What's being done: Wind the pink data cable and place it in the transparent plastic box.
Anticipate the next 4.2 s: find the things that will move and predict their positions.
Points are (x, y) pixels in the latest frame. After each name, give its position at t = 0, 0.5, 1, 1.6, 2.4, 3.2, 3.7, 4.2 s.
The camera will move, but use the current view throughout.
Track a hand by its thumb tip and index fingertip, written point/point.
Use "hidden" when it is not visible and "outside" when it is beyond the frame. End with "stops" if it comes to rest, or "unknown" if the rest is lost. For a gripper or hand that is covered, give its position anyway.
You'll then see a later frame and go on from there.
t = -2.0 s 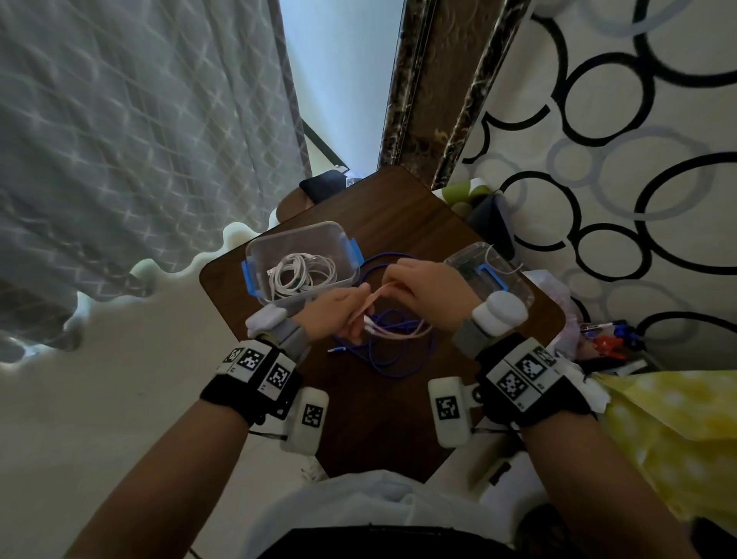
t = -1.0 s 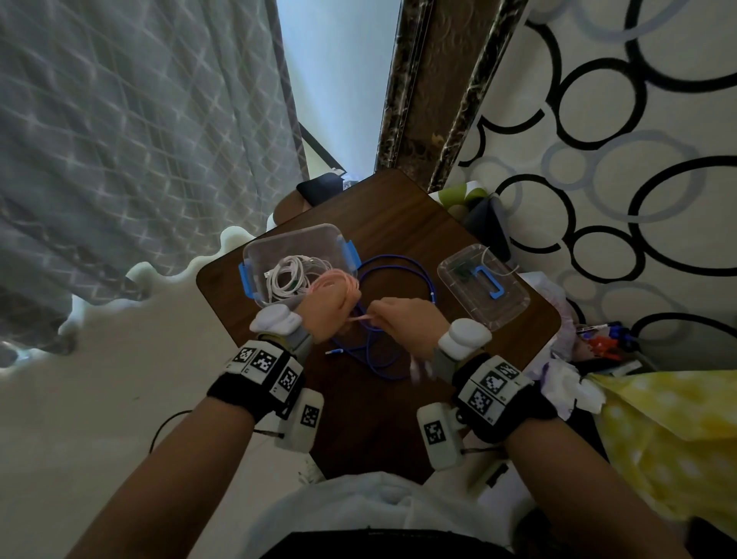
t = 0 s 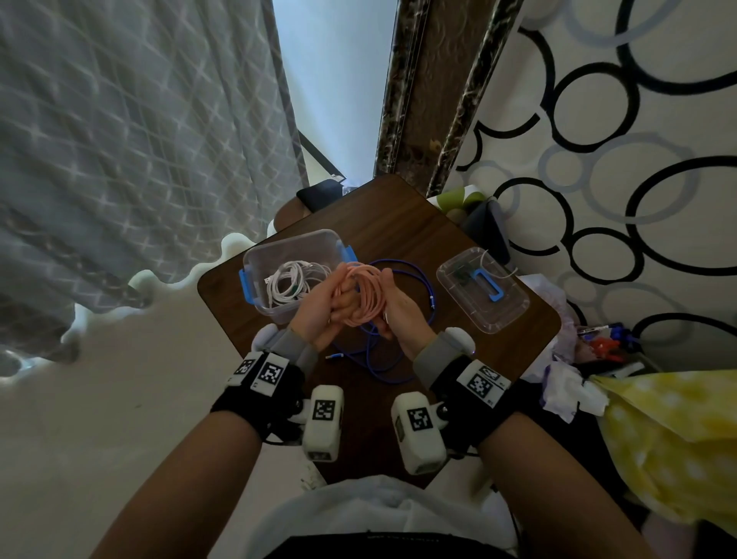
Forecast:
pink data cable: (363, 293) (377, 317) (366, 334) (323, 356) (205, 344) (193, 350) (194, 369) (208, 375)
white cable tie strap: (491, 271) (491, 271) (491, 271) (491, 271) (314, 218) (120, 324) (121, 332) (138, 331)
left hand: (345, 262)/(354, 289) (362, 284)/(383, 300) (359, 305)/(369, 321) (309, 337)/(327, 349) (178, 314)/(199, 316) (186, 330)/(196, 315) (189, 335)/(206, 325) (205, 344)/(218, 331)
right hand: (385, 270)/(362, 300) (384, 287)/(383, 296) (373, 297)/(364, 319) (328, 313)/(330, 336) (343, 251)/(341, 222) (162, 314)/(169, 307) (155, 325)/(162, 312) (179, 329)/(190, 330)

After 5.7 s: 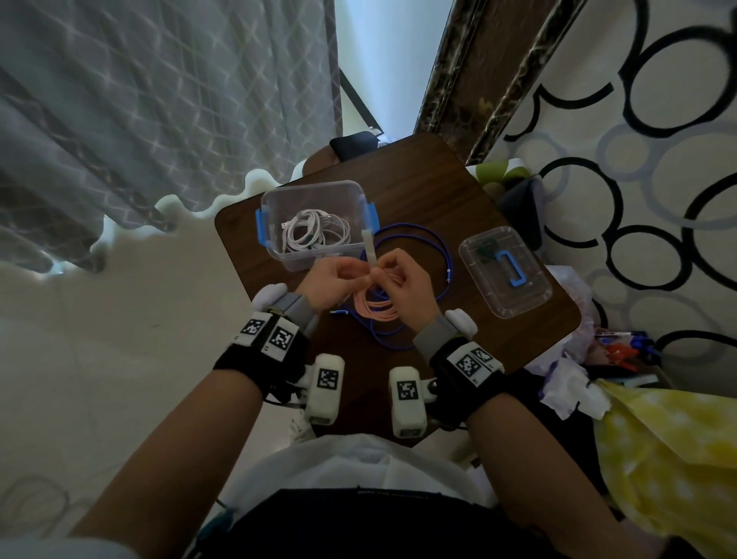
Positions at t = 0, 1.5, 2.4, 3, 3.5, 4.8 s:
pink data cable: (378, 297) (385, 313) (389, 312) (401, 322) (378, 319) (305, 267)
white cable tie strap: (370, 248) (379, 297) (382, 281) (396, 300) (379, 307) (306, 255)
left hand: (371, 279)/(371, 271) (379, 289)/(376, 273) (381, 290)/(378, 285) (401, 301)/(390, 301) (378, 297)/(369, 281) (306, 253)/(305, 255)
right hand: (373, 269)/(377, 271) (371, 275)/(383, 294) (386, 291)/(388, 287) (401, 297)/(394, 293) (378, 291)/(377, 297) (308, 249)/(311, 251)

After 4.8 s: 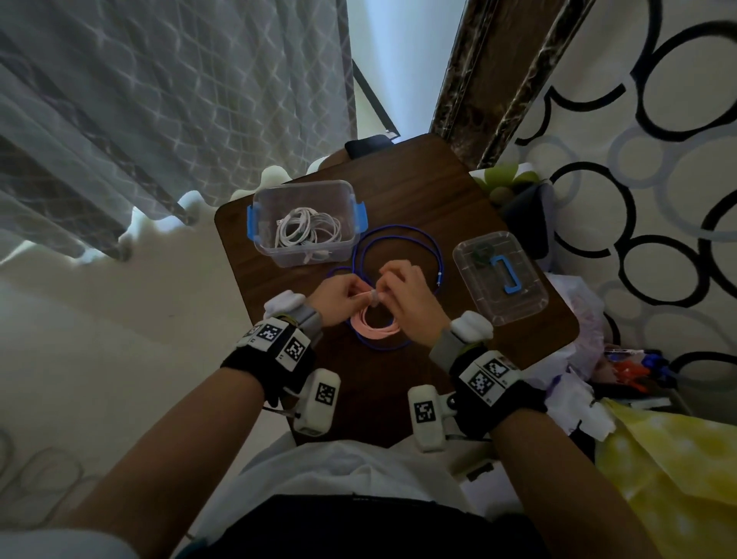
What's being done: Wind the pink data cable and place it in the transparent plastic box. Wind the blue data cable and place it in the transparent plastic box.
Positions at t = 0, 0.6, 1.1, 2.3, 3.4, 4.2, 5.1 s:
pink data cable: (375, 316) (538, 339) (668, 377) (521, 367) (433, 320) stops
blue data cable: (395, 271) (395, 271) (395, 271) (395, 271) (410, 329) (454, 302) (500, 302)
white cable tie strap: (374, 299) (473, 312) (548, 341) hidden hidden hidden hidden
left hand: (375, 296)/(370, 294) (477, 313)/(472, 310) (547, 346)/(536, 341) (445, 327)/(440, 307) (405, 374)/(406, 350) (373, 363)/(386, 344) (437, 323)/(435, 318)
right hand: (379, 294)/(380, 293) (479, 302)/(474, 307) (556, 336)/(556, 342) (491, 336)/(485, 332) (441, 387)/(436, 366) (459, 358)/(455, 342) (459, 328)/(460, 317)

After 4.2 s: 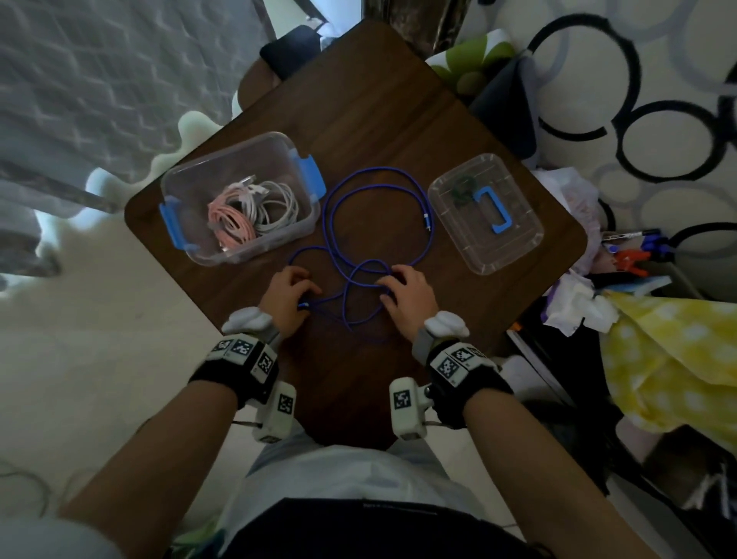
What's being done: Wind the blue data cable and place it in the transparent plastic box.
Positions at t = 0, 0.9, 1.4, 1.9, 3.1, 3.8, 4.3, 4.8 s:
blue data cable: (368, 244) (400, 233) (390, 233) (387, 238) (380, 239) (387, 252) (384, 260) (385, 259)
left hand: (305, 315)/(315, 296) (344, 259)/(346, 257) (323, 264)/(333, 264) (312, 202)/(337, 203) (339, 232)/(344, 249) (331, 209)/(343, 218) (328, 207)/(343, 218) (341, 208)/(355, 219)
right hand: (383, 293)/(379, 281) (363, 258)/(366, 250) (380, 229)/(378, 238) (375, 277)/(378, 294) (368, 258)/(368, 257) (381, 298)/(368, 269) (405, 265)/(408, 265) (380, 255)/(371, 253)

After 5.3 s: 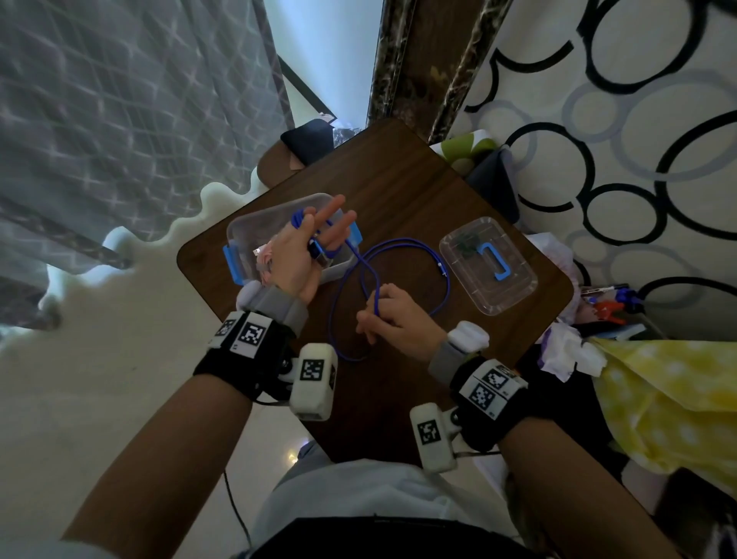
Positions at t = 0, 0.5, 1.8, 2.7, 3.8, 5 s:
blue data cable: (368, 274) (362, 268) (361, 296) (348, 297) (355, 287) (354, 275)
left hand: (309, 215)/(321, 208) (321, 221)/(333, 214) (329, 260)/(341, 274) (341, 234)/(355, 242) (340, 269)/(336, 284) (344, 239)/(354, 259)
right hand: (360, 313)/(367, 337) (366, 312)/(366, 307) (396, 296)/(378, 298) (361, 302)/(355, 289) (358, 294)/(368, 293) (377, 292)/(363, 295)

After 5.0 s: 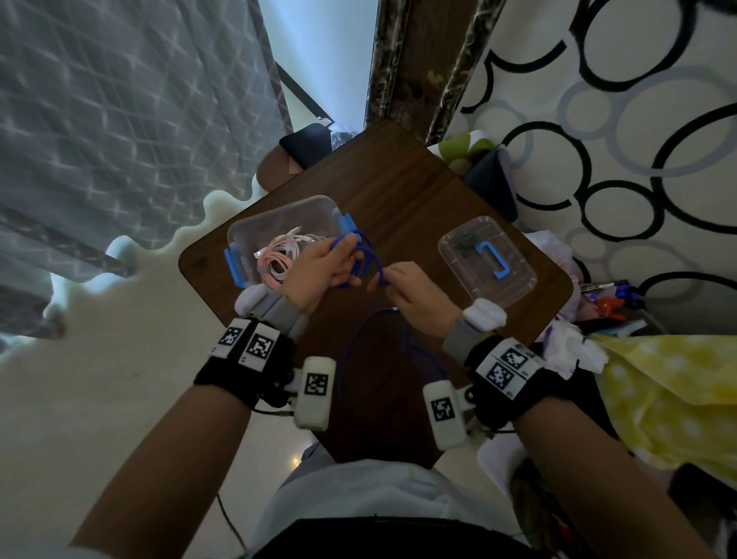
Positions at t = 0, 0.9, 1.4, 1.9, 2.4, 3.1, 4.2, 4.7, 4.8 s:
blue data cable: (360, 271) (364, 254) (352, 252) (395, 273) (401, 255) (376, 283) (367, 266) (368, 264) (366, 260)
left hand: (352, 235)/(361, 256) (349, 227)/(358, 235) (360, 235)/(369, 227) (392, 254)/(400, 277) (419, 238)/(428, 236) (395, 285)/(382, 277) (377, 260)/(375, 268) (375, 249)/(380, 276) (364, 238)/(374, 263)
right hand: (383, 289)/(369, 292) (390, 273)/(378, 284) (356, 312)/(365, 318) (426, 267)/(421, 280) (404, 316)/(398, 321) (414, 308)/(406, 290) (390, 252)/(384, 251) (415, 246)/(400, 240) (398, 269)/(385, 256)

